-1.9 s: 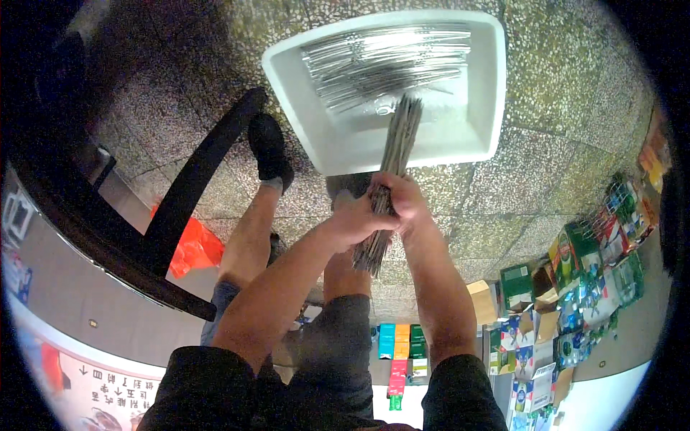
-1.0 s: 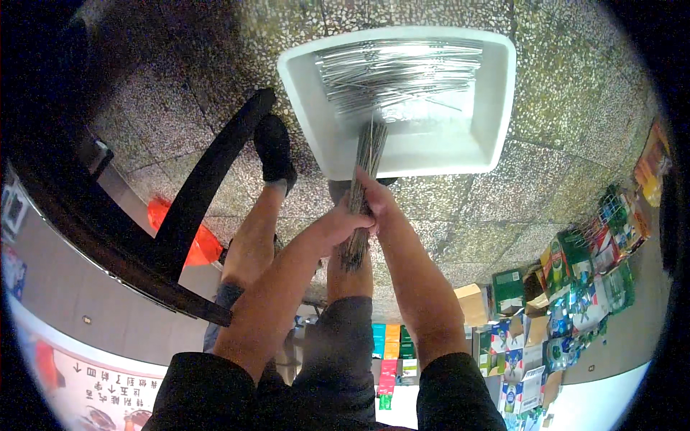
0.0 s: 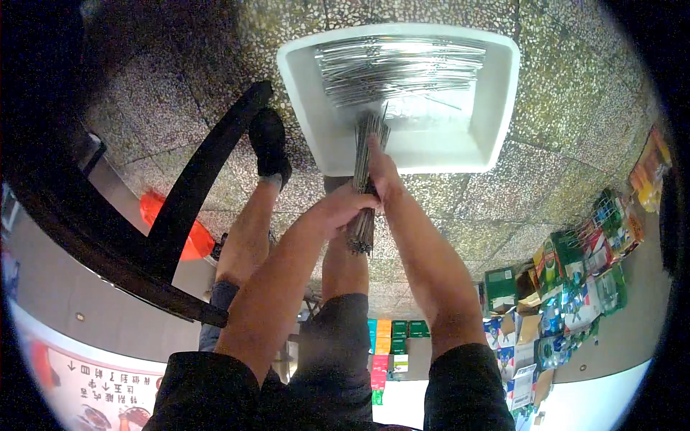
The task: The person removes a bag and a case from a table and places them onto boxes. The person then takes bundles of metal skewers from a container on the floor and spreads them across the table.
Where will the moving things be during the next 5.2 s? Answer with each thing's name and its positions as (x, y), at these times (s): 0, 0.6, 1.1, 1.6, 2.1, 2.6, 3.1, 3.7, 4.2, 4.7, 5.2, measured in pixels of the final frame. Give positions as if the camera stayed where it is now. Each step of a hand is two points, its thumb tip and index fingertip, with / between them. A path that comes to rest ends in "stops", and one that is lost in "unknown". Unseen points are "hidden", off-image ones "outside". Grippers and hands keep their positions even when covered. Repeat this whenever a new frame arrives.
bundle of metal skewers: (367, 181) (371, 182) (366, 182) (365, 179) (368, 189) (367, 175) (372, 177) (397, 252) hidden (449, 390) hidden
left hand: (381, 205)/(381, 200) (381, 194)/(384, 198) (372, 191)/(378, 195) (378, 189)/(378, 191) (381, 203)/(381, 202) (380, 184)/(382, 191) (377, 194)/(386, 198) (403, 311)/(394, 280) unknown
right hand: (366, 147)/(361, 157) (362, 145)/(365, 144) (355, 167)/(367, 140) (352, 156)/(366, 139) (348, 173)/(377, 140) (352, 155)/(374, 133) (357, 168)/(380, 145) (376, 247)/(398, 215) unknown

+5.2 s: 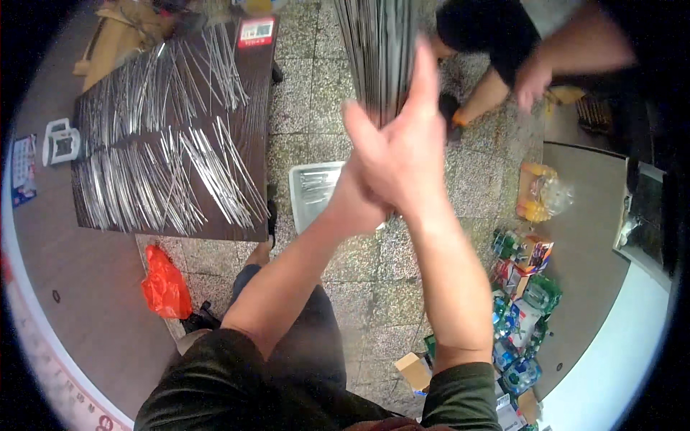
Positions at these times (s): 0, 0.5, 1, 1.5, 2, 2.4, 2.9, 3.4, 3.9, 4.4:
bundle of metal skewers: (381, 86) (375, 285) (417, 58) (390, 293) (401, 409) outside (134, 430) (43, 318) (31, 219) (38, 185)
left hand: (409, 186)/(406, 148) (388, 303)/(389, 305) (444, 206)/(439, 167) (399, 337)/(395, 331) (317, 312)/(326, 296) outside outside (48, 346)/(56, 335) (31, 244)/(38, 235) (35, 208)/(41, 202)
right hand: (357, 114)/(413, 56) (373, 279)/(378, 275) (404, 136)/(456, 68) (381, 291)/(390, 274) (376, 420)/(426, 374) outside (122, 425)/(124, 419) (37, 313)/(42, 304) (28, 219)/(33, 213) (35, 189)/(39, 182)

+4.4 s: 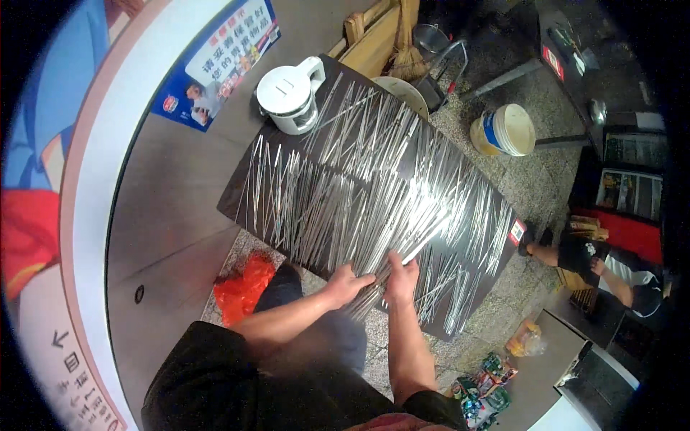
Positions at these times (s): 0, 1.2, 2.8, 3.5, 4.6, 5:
bundle of metal skewers: (386, 242) (259, 178) (286, 182) (313, 196) (335, 199) (369, 190)
handful of metal skewers: hidden (363, 124) (403, 161) (432, 183) (391, 221) (384, 225)
left hand: (372, 277)/(370, 266) (257, 213)/(253, 209) (276, 213)/(274, 210) (300, 226)/(294, 223) (326, 229)/(321, 227) (359, 220)/(356, 217)
right hand: (391, 253)/(394, 245) (362, 116)/(366, 118) (405, 149)/(404, 154) (436, 173)/(434, 173) (397, 213)/(392, 215) (382, 226)/(378, 226)

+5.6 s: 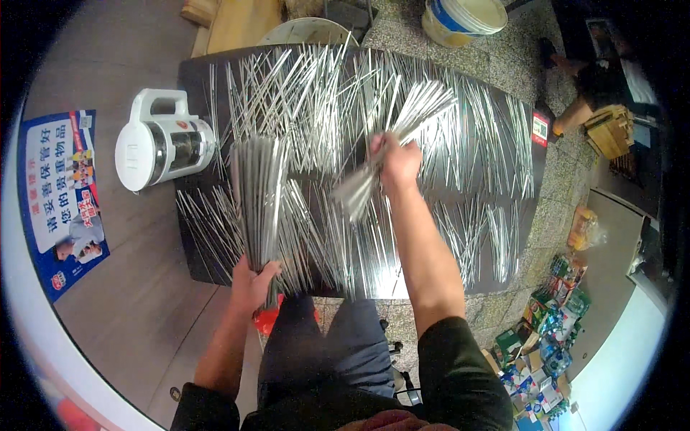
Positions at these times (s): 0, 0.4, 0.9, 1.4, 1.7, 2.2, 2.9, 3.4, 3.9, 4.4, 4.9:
bundle of metal skewers: (260, 210) (258, 241) (261, 234) (270, 238) (291, 238) (338, 239) (396, 239) (399, 238) (407, 231) (430, 247) (335, 304)
handful of metal skewers: (394, 143) (405, 124) (416, 138) (446, 152) (463, 154) (500, 163) (517, 169) (512, 162) (510, 159) (510, 159) hidden
left hand: (275, 264)/(270, 258) (269, 288)/(263, 282) (271, 283)/(262, 278) (274, 289)/(265, 285) (294, 287)/(286, 285) (338, 289)/(331, 286) (395, 286)/(385, 284) (399, 284)/(391, 283) (408, 278)/(402, 276) (429, 294)/(424, 281) (331, 348)/(329, 335)
right hand: (385, 136)/(387, 137) (404, 112)/(403, 112) (418, 125)/(416, 128) (448, 140)/(448, 140) (468, 144)/(467, 143) (500, 152)/(496, 154) (520, 161)/(516, 162) (518, 154)/(516, 152) (511, 160)/(507, 160) (426, 276)/(420, 273) (328, 330)/(325, 325)

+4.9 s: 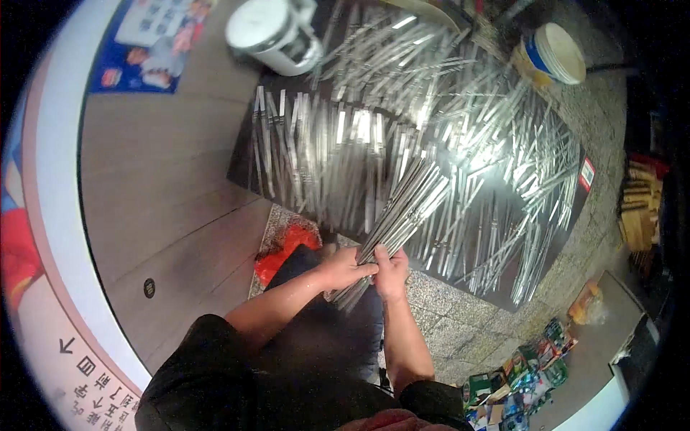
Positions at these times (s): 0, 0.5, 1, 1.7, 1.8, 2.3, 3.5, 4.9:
bundle of metal skewers: (397, 221) (278, 198) (246, 186) (206, 205) (204, 208) (218, 212) (284, 214) (499, 268)
handful of metal skewers: hidden hidden (279, 199) (275, 159) (271, 153) (299, 165) (445, 228) hidden
left hand: (374, 269)/(374, 257) (264, 237)/(272, 234) (250, 231)/(257, 224) (207, 238)/(210, 241) (207, 242)/(210, 246) (216, 245)/(218, 248) (270, 249)/(271, 252) (464, 278)/(458, 270)
right hand: (380, 246)/(377, 242) (267, 225)/(266, 221) (262, 218)/(262, 216) (263, 159)/(266, 161) (262, 153)/(266, 155) (290, 163)/(293, 164) (442, 231)/(437, 232) (491, 269)/(484, 271)

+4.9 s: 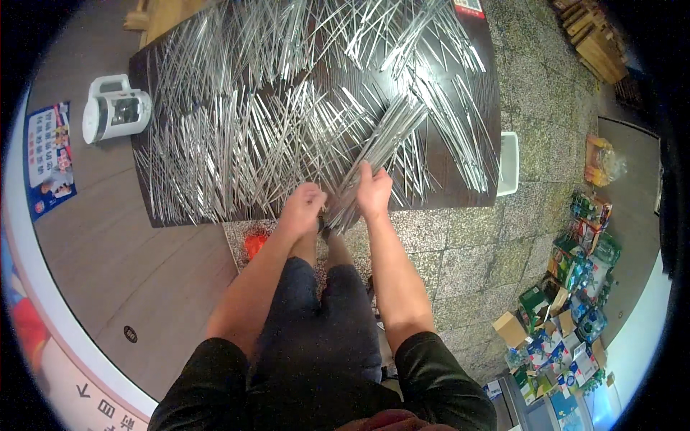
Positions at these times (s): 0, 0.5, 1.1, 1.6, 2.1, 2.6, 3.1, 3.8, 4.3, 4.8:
bundle of metal skewers: (377, 156) (422, 146) (484, 141) (495, 153) (474, 52) (449, 17) hidden hidden hidden hidden
left hand: (322, 196)/(317, 191) (267, 215)/(266, 215) (286, 207)/(280, 207) (339, 233)/(332, 231) (316, 231)/(309, 233) (288, 245)/(287, 246) (344, 226)/(340, 225) (523, 226)/(517, 224) (510, 161)/(508, 159) (511, 151)/(510, 149)
right hand: (362, 164)/(360, 173) (408, 151)/(408, 164) (473, 148)/(469, 157) (486, 160)/(480, 166) (462, 56)/(459, 65) (443, 24)/(449, 29) (533, 117)/(530, 119) (521, 200)/(519, 205) (502, 189)/(500, 193) (514, 188)/(513, 192)

